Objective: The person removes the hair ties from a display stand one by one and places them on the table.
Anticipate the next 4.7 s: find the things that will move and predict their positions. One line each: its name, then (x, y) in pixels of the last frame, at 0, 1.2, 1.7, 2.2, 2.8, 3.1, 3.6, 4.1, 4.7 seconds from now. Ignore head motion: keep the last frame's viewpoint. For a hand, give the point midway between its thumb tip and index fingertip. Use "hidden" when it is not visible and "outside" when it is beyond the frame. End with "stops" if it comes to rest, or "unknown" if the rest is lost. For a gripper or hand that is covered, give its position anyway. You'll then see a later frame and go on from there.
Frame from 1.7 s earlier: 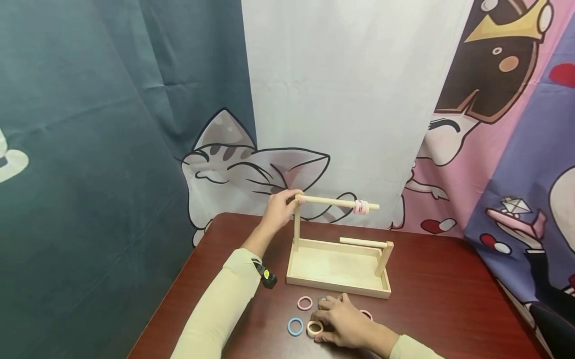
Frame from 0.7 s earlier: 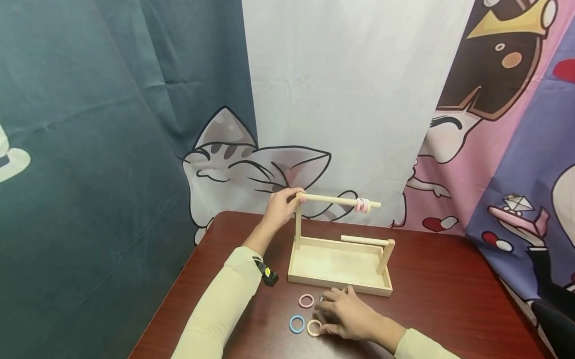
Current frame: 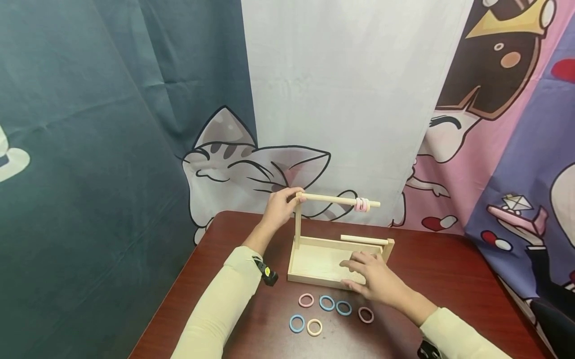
yellow hair tie: (367, 205) (367, 205) (367, 205) (367, 206) (372, 204) (379, 206) (377, 203) (382, 203) (381, 218)
right hand: (341, 277) (379, 218) (368, 207) (365, 208) (371, 206) (377, 208) (379, 207) (386, 209) (387, 224)

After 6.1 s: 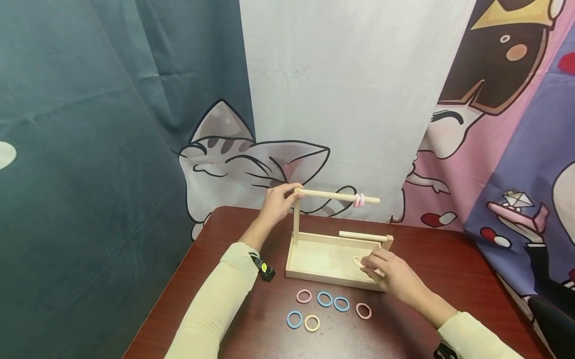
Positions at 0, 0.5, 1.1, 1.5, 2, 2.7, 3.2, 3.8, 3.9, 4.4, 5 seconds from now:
yellow hair tie: (358, 261) (347, 298) (334, 320) (329, 327) stops
right hand: (361, 268) (353, 302) (339, 326) (332, 335) (337, 331) (361, 268) (376, 234) (376, 207) (374, 205) (360, 203) (366, 200)

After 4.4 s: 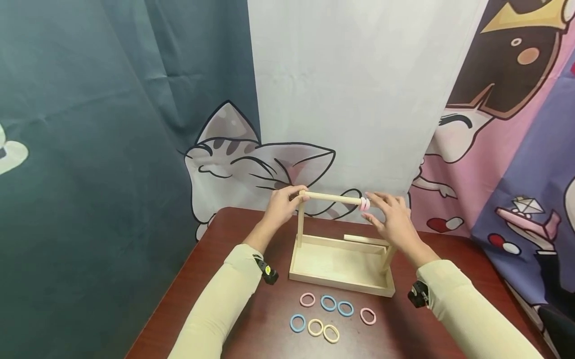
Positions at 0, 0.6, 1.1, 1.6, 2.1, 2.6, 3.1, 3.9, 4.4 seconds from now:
pink hair tie: (367, 204) (374, 204) (384, 206) (390, 215) (393, 244) (378, 273) (366, 300) (353, 333) (354, 332)
right hand: (365, 206) (372, 204) (383, 205) (391, 216) (392, 245) (376, 277) (362, 305) (349, 339) (349, 337)

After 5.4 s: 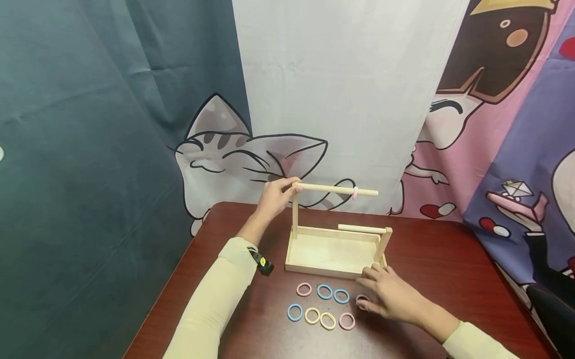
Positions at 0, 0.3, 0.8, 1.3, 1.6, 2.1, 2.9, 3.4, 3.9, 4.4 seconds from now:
pink hair tie: (355, 193) (355, 193) (355, 193) (355, 193) (355, 193) (355, 193) (360, 191) (371, 193) (381, 197) (389, 215)
right hand: (356, 295) (366, 263) (373, 235) (377, 214) (376, 202) (358, 196) (359, 192) (370, 193) (381, 199) (388, 216)

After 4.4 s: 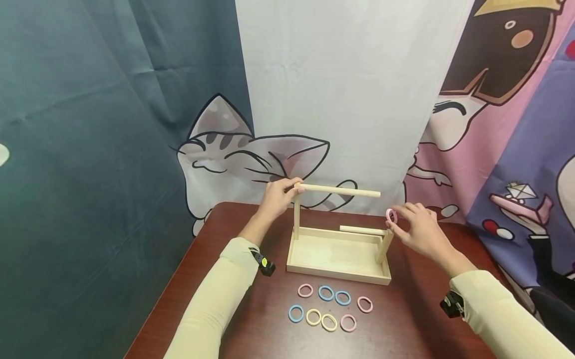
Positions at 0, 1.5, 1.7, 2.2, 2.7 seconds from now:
pink hair tie: (391, 216) (375, 304) (374, 314) (371, 327) (370, 328)
right hand: (390, 218) (374, 310) (374, 320) (369, 333) (368, 335)

